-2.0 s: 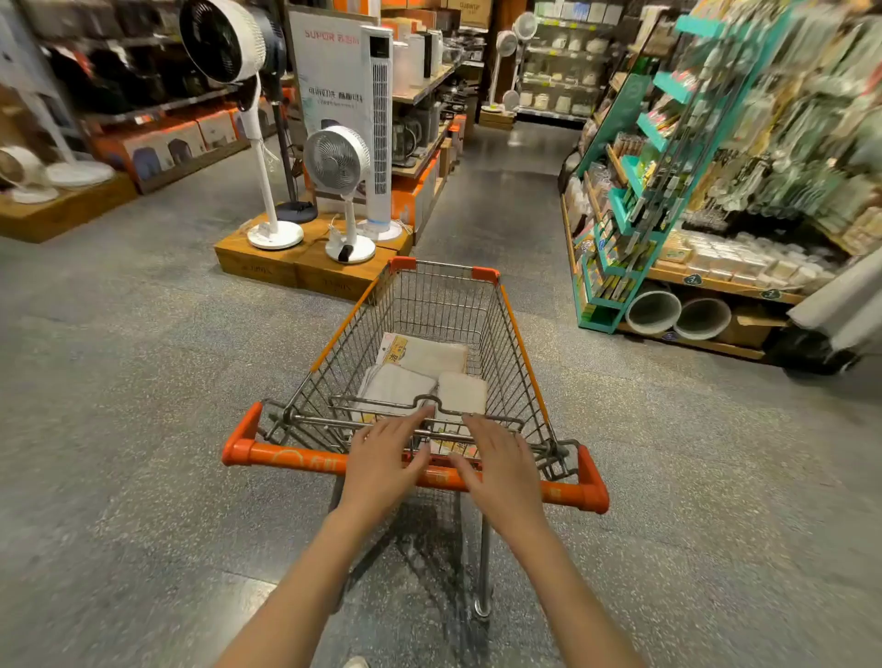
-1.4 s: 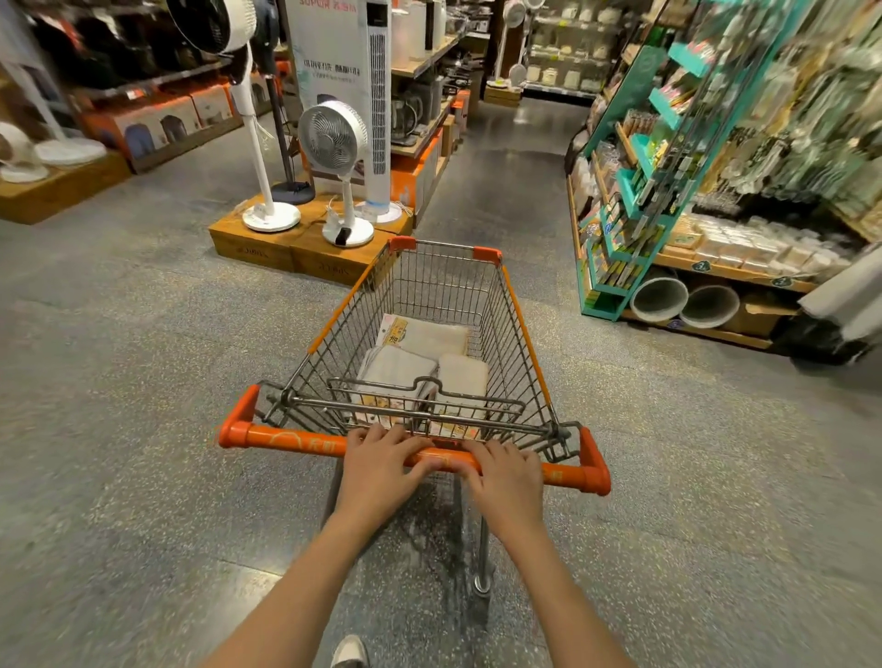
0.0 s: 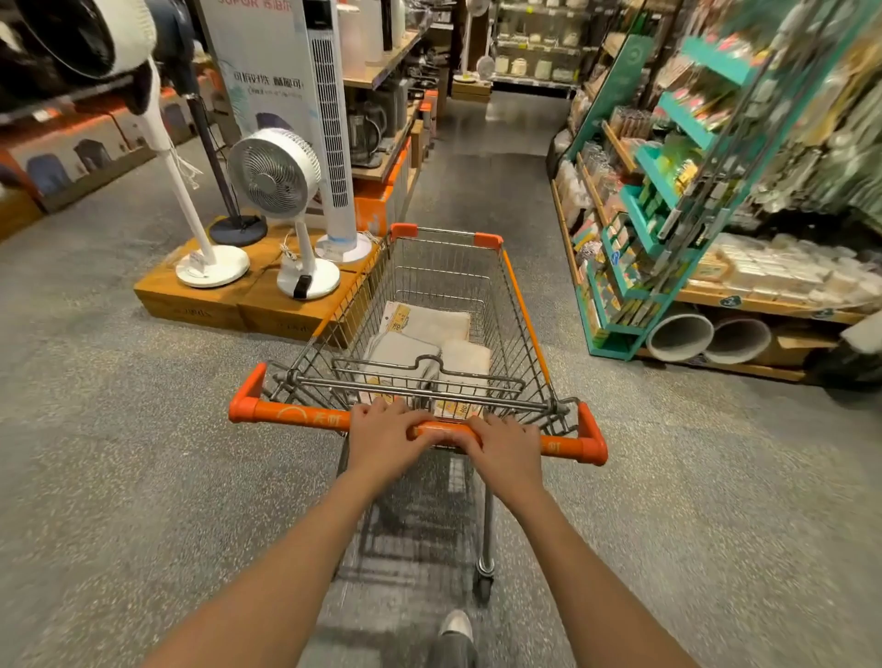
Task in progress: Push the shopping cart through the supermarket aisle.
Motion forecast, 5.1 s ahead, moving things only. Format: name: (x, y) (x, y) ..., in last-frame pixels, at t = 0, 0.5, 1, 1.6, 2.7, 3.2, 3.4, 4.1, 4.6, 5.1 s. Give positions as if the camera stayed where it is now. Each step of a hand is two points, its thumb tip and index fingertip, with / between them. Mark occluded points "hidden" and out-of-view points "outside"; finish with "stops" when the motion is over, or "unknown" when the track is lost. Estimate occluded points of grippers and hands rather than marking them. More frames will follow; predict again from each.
orange-trimmed wire shopping cart: (430, 337) (445, 266) (448, 221) (450, 184) (459, 146) (460, 132) stops
left hand: (446, 425)/(429, 414) (456, 307)/(445, 309) (461, 239)/(449, 248) (462, 185)/(454, 193) (470, 133)/(464, 139) (472, 110)/(466, 118) (472, 108)/(468, 114) (475, 98)/(472, 102) (471, 93)/(471, 87) (468, 85)/(465, 77)
right hand: (457, 425)/(467, 422) (466, 313)/(472, 314) (465, 245)/(470, 252) (466, 188)/(472, 199) (473, 137)/(476, 144) (470, 118)/(474, 128) (471, 112)/(475, 121) (478, 104)/(475, 105) (476, 97)/(473, 96) (477, 87)/(473, 86)

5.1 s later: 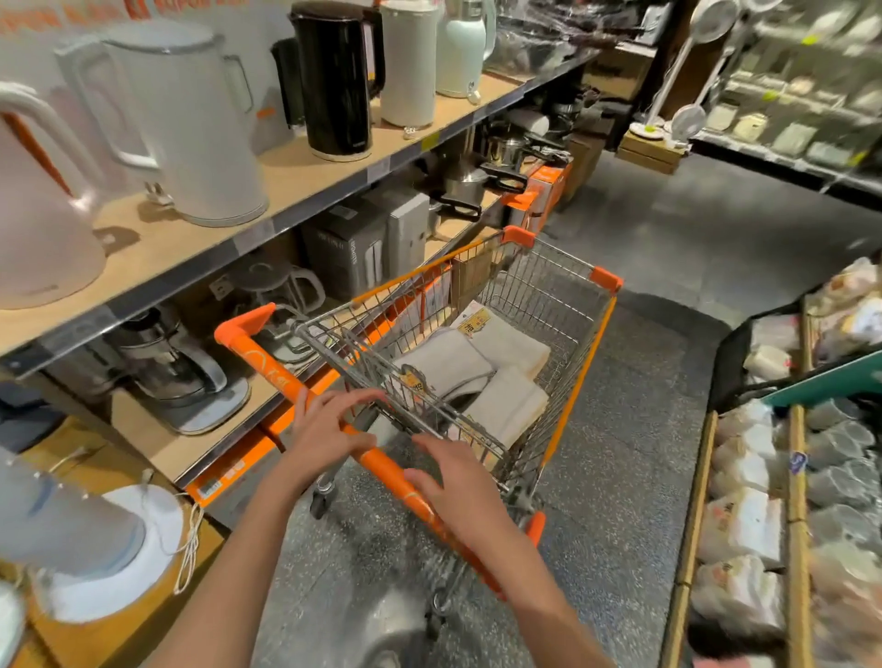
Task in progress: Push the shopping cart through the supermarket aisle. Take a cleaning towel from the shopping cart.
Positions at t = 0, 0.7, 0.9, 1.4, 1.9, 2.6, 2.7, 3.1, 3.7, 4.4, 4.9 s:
orange-trimmed wire shopping cart: (452, 375) (488, 352) stops
white cleaning towel pack with yellow label: (503, 342) (503, 342) (503, 342) (503, 342) (503, 342) (510, 351) (510, 351) (513, 353) stops
left hand: (378, 439)/(388, 393) (524, 355)/(487, 320) (535, 357)/(503, 318) (547, 303)/(521, 284) (536, 294)/(507, 283) (506, 318)/(478, 311) (505, 313)/(479, 306) (510, 314)/(479, 310) (512, 316)/(479, 318) stops
right hand: (404, 465)/(412, 427) (543, 365)/(527, 336) (572, 344)/(552, 318) (576, 300)/(563, 282) (544, 281)/(535, 269) (503, 305)/(496, 292) (501, 307)/(494, 296) (505, 310)/(496, 298) stops

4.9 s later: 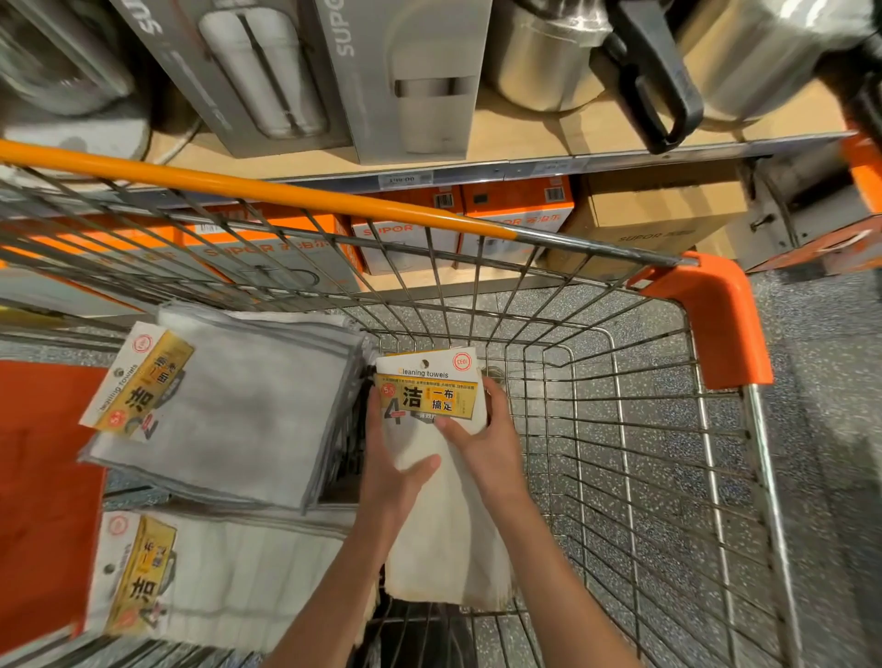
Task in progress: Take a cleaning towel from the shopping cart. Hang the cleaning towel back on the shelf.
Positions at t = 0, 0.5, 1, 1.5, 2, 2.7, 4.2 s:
white cleaning towel pack with yellow label: (441, 477) (448, 480) (448, 482) (456, 486) (474, 551) hidden hidden
left hand: (440, 462)/(392, 383) (447, 466)/(394, 384) (449, 468)/(391, 388) (465, 466)/(392, 371) (410, 438)/(299, 279) unknown
right hand: (435, 420)/(473, 377) (443, 428)/(484, 376) (447, 425)/(481, 375) (463, 422)/(498, 370) (507, 351)/(559, 253) unknown

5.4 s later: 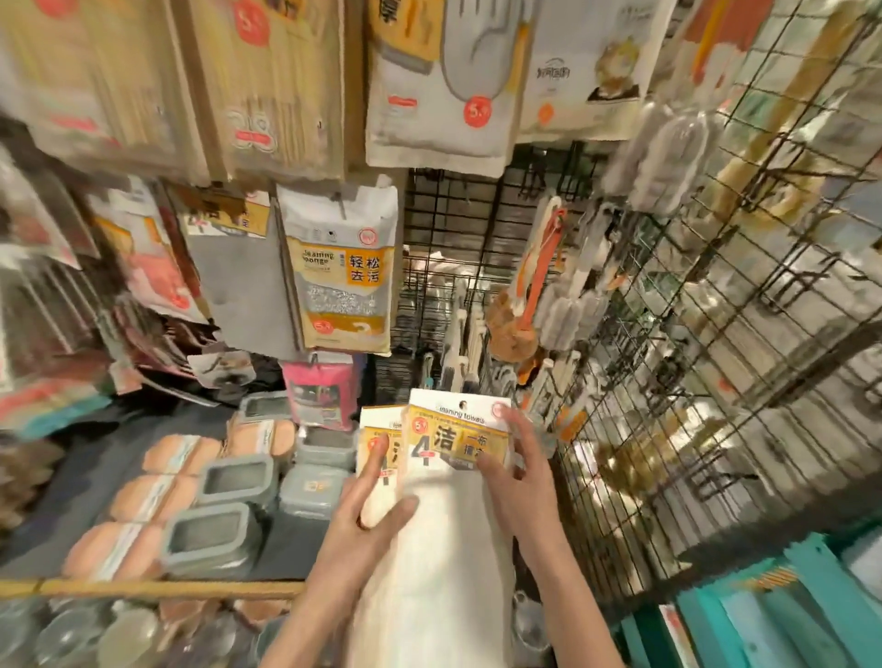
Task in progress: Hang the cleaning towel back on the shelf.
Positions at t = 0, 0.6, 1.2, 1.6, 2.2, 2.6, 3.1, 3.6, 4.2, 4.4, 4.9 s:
white cleaning towel pack with yellow label: (452, 530) (416, 453) (403, 419) (396, 366) (363, 363) (363, 363) (363, 363) (363, 363) (363, 363) (363, 363) hidden
white cleaning towel pack with yellow label: (378, 516) (308, 509) (298, 496) (297, 496) (304, 524) (292, 525) (356, 489) (403, 446) (410, 439) (410, 428) (404, 406)
white cleaning towel pack with yellow label: hidden hidden hidden hidden hidden hidden (247, 511) (261, 500) (267, 496) stops
left hand: (424, 503)/(386, 431) (296, 488)/(258, 428) (284, 472)/(245, 412) (281, 471)/(241, 412) (282, 489)/(219, 437) (267, 490)/(200, 438) (261, 466)/(204, 417) (252, 474)/(201, 417) (260, 470)/(208, 414) stops
right hand: (479, 455)/(493, 409) (433, 402)/(437, 367) (424, 386)/(422, 370) (410, 378)/(422, 353) (312, 437)/(320, 397) (318, 449)/(319, 390) (381, 415)/(399, 367) (432, 393)/(435, 357) (434, 395)/(434, 366) (440, 393)/(431, 359) (419, 383)/(430, 348)

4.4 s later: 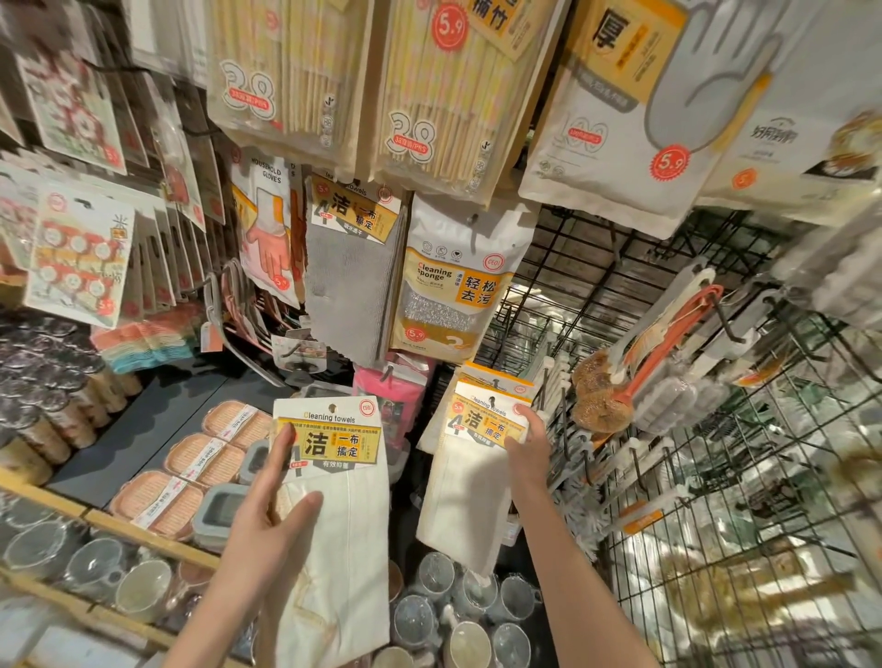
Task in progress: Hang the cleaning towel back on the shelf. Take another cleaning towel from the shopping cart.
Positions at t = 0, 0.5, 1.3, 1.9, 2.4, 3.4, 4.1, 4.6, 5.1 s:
white cleaning towel pack with yellow label: (473, 478) (470, 449) (488, 396) (488, 396) (488, 396) hidden hidden hidden hidden
white cleaning towel pack with yellow label: (331, 532) (333, 531) (359, 526) (447, 514) (467, 493) (474, 435) (479, 426) (479, 426) hidden
left hand: (326, 494)/(293, 417) (319, 493)/(294, 418) (345, 485)/(327, 412) (437, 480)/(439, 414) (455, 464)/(464, 404) (474, 443)/(479, 389) (432, 471)/(426, 424) outside unknown
right hand: (514, 448)/(513, 408) (493, 429)/(512, 393) (411, 430)/(422, 381) (489, 462)/(495, 418) (513, 452)/(517, 411) (494, 427)/(511, 392) (455, 460)/(466, 410) outside/(77, 621) unknown

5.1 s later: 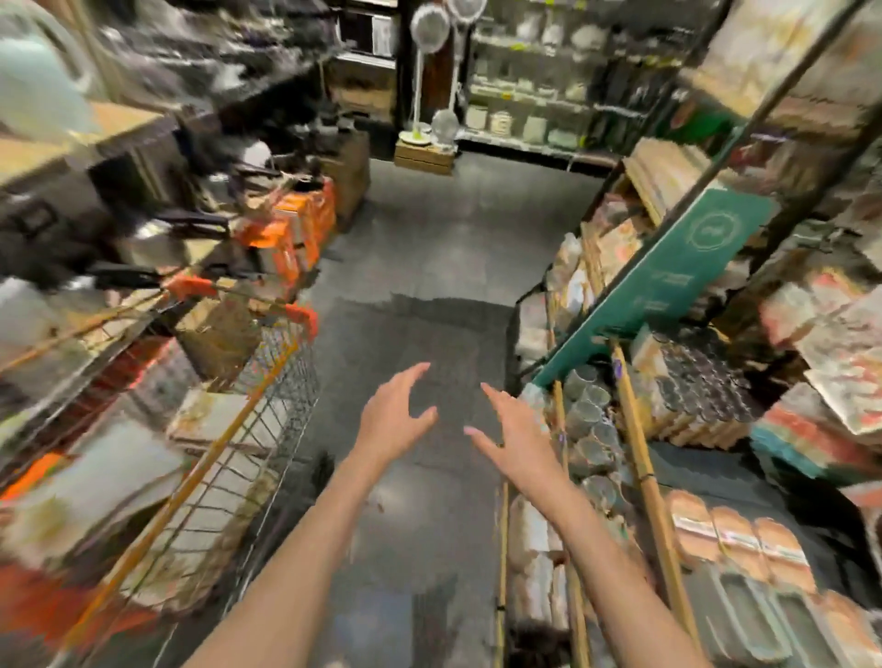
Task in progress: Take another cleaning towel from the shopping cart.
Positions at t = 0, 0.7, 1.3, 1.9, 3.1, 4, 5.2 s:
white cleaning towel pack with yellow label: (227, 420) (227, 420) (227, 420) (233, 422) (187, 378) (208, 501) (213, 499)
left hand: (438, 411)/(425, 365) (211, 365)/(183, 341) (184, 396)/(148, 393) (173, 419)/(144, 417) (137, 405)/(90, 394) (159, 530)/(112, 576) (157, 533)/(104, 577)
right hand: (464, 424)/(484, 379) (234, 342)/(243, 311) (199, 385)/(191, 370) (211, 421)/(202, 399) (174, 381)/(130, 369) (165, 527)/(133, 541) (175, 540)/(148, 549)

